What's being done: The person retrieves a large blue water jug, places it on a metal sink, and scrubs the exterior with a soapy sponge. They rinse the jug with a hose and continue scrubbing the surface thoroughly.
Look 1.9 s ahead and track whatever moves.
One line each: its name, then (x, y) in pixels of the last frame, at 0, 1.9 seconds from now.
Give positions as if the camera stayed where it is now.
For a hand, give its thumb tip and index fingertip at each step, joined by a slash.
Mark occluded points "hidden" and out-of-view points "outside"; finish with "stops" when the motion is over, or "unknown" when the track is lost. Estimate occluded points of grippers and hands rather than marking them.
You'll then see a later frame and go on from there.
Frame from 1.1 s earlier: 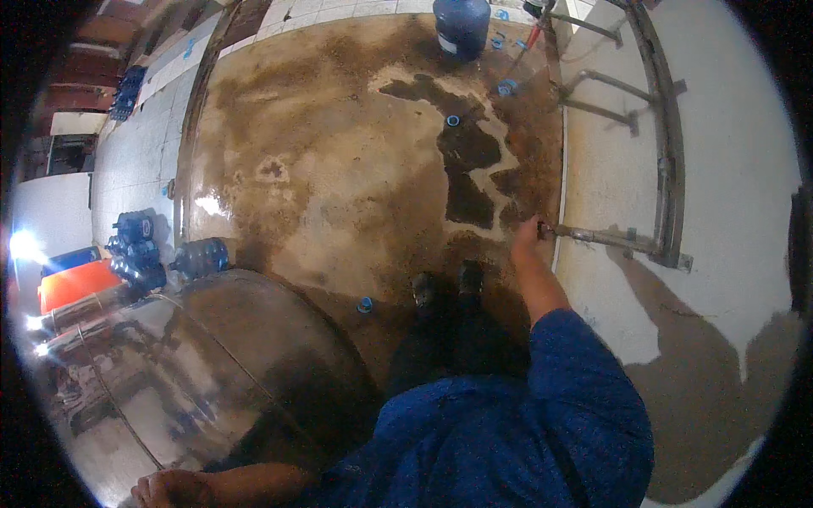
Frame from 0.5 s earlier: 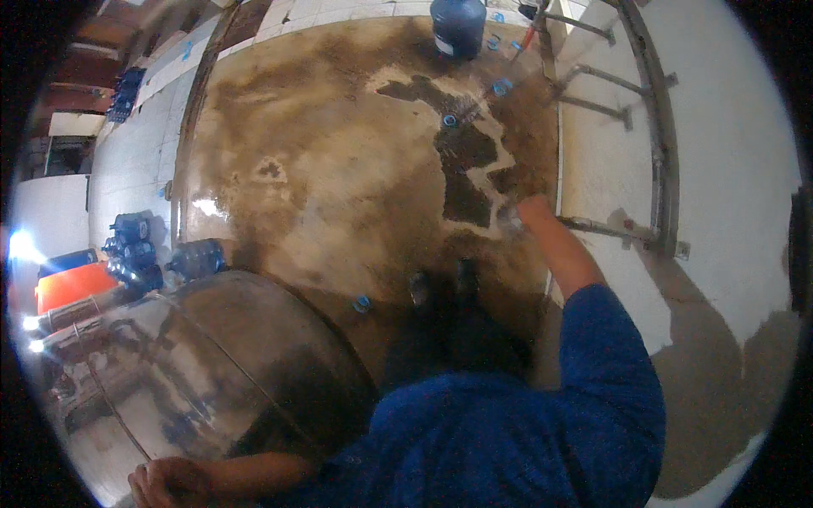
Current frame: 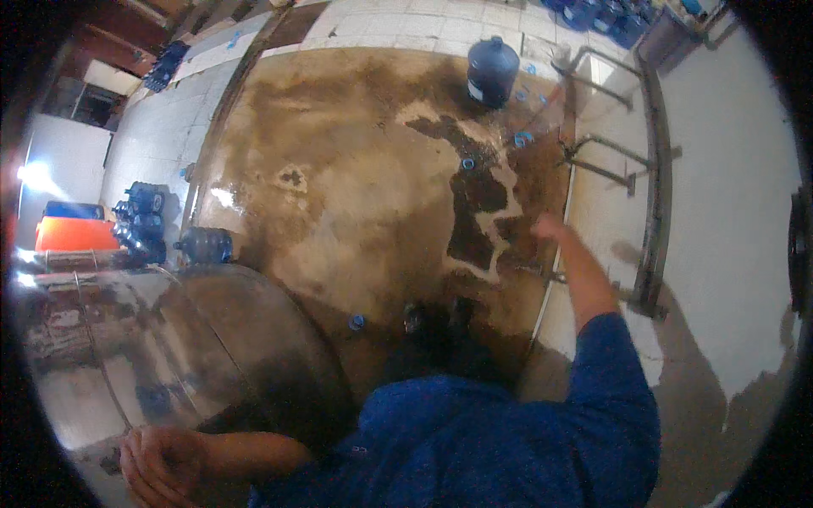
right hand: (545, 235)/(545, 233) (504, 31)/(508, 36)

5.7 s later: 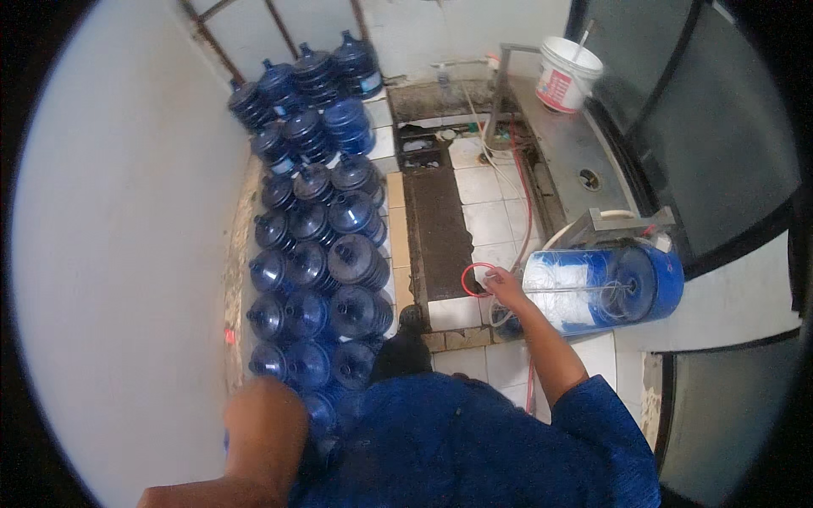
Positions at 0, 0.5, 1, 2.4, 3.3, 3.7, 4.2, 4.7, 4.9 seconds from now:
right hand: (487, 281)/(490, 283) (587, 302)/(581, 304) (650, 239)/(648, 249) (627, 256)/(626, 266) (648, 259)/(641, 270) (589, 191)/(596, 196) (531, 181)/(535, 184) (412, 91)/(414, 93) (346, 55)/(351, 45)

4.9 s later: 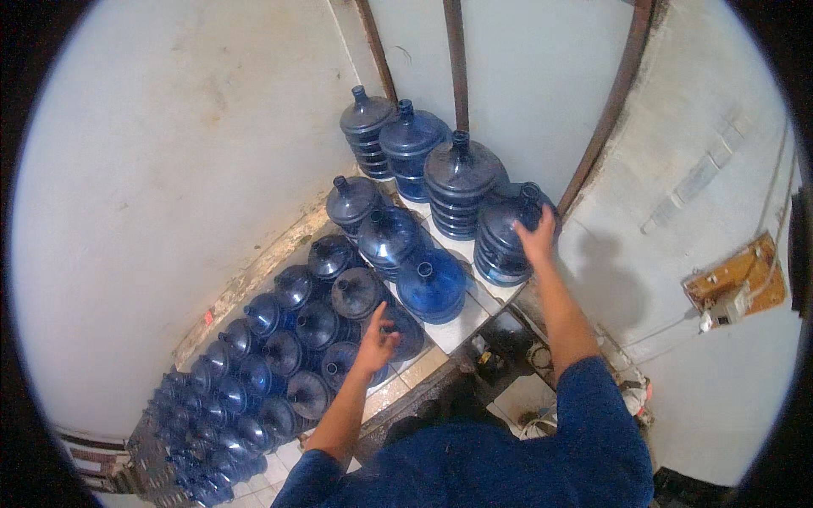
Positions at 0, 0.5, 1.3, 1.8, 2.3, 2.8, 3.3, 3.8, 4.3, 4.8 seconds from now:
large blue water jug: (511, 236) (520, 253) outside outside outside outside stops
left hand: (396, 332)/(385, 308) (445, 329)/(446, 318) (504, 424)/(507, 423) outside outside outside outside outside outside unknown
right hand: (518, 225)/(543, 210) (519, 250)/(531, 239) outside unknown

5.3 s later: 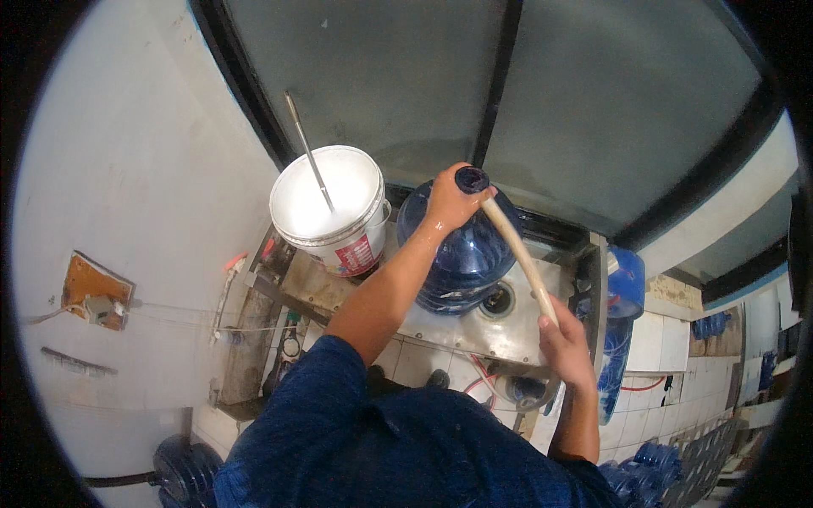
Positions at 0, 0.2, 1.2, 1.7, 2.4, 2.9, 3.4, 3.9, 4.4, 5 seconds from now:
large blue water jug: (461, 246) (454, 241) (451, 236) (446, 238) (444, 235) (447, 232) (451, 237) (457, 229) (459, 238) (466, 230)
beige water hose: (530, 271) (533, 268) (499, 329) (473, 306) (485, 299) (487, 293) (492, 292) (534, 283) (536, 310) (513, 326)
left hand: (495, 191)/(473, 177) (495, 192)/(466, 172) (512, 289)/(522, 260) (507, 288)/(524, 249) (513, 270)/(524, 229) (512, 267)/(523, 223) (495, 248)/(516, 218) (502, 241)/(462, 162) (502, 207)/(506, 180) (472, 221)/(461, 178)
right hand: (539, 317)/(537, 293) (538, 319)/(537, 296) (510, 333)/(503, 319) (505, 186)/(504, 184) (491, 219)/(495, 195) (496, 235)/(497, 208) (501, 239)/(506, 215) (506, 210)/(500, 191) (501, 206)/(502, 192) (490, 236)/(492, 214)

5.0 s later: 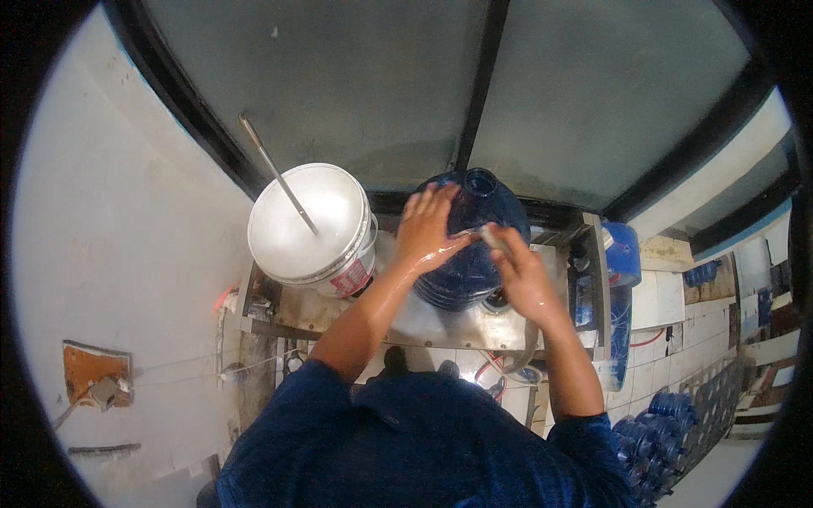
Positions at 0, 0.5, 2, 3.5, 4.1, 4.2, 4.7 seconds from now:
large blue water jug: (465, 239) (463, 240) (436, 287) (461, 244) stops
beige water hose: (530, 333) (539, 356) (548, 333) (558, 311) (555, 327) (552, 329) (554, 338)
left hand: (470, 229)/(452, 184) (395, 251)/(405, 252) (341, 337)/(340, 303) (419, 239)/(390, 223) (510, 271)/(514, 225) stops
right hand: (498, 250)/(496, 226) (519, 291)/(517, 276) (527, 261)/(525, 256) (532, 239)/(533, 241) (528, 269)/(523, 257) (530, 270)/(526, 259) (527, 278)/(519, 268)

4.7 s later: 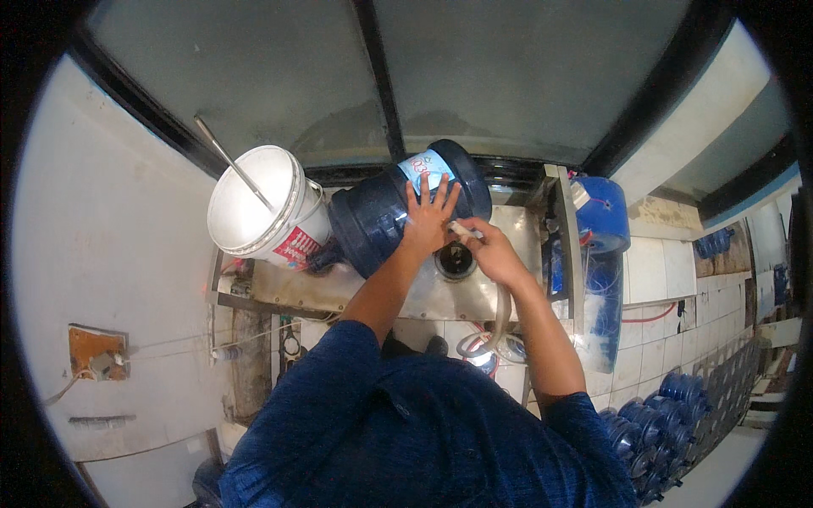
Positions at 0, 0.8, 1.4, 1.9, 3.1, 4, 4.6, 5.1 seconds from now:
large blue water jug: (406, 208) (411, 224) (419, 229) (425, 230) (424, 227) (428, 233) (421, 245) (394, 234)
beige water hose: (503, 307) (485, 281) (456, 292) (509, 295) (521, 268) (521, 265) (511, 246) (509, 271)
left hand: (457, 229)/(457, 185) (375, 238)/(352, 203) (348, 291)/(344, 289) (362, 249)/(352, 215) (348, 270)/(338, 244) (355, 296)/(351, 288) (343, 303)/(339, 290) (324, 298)/(313, 270)
right hand: (465, 238)/(458, 228) (441, 200)/(443, 192) (413, 223)/(412, 210) (472, 213)/(473, 204) (493, 189)/(492, 180) (478, 183)/(476, 175) (458, 168)/(463, 170) (456, 217)/(449, 204)

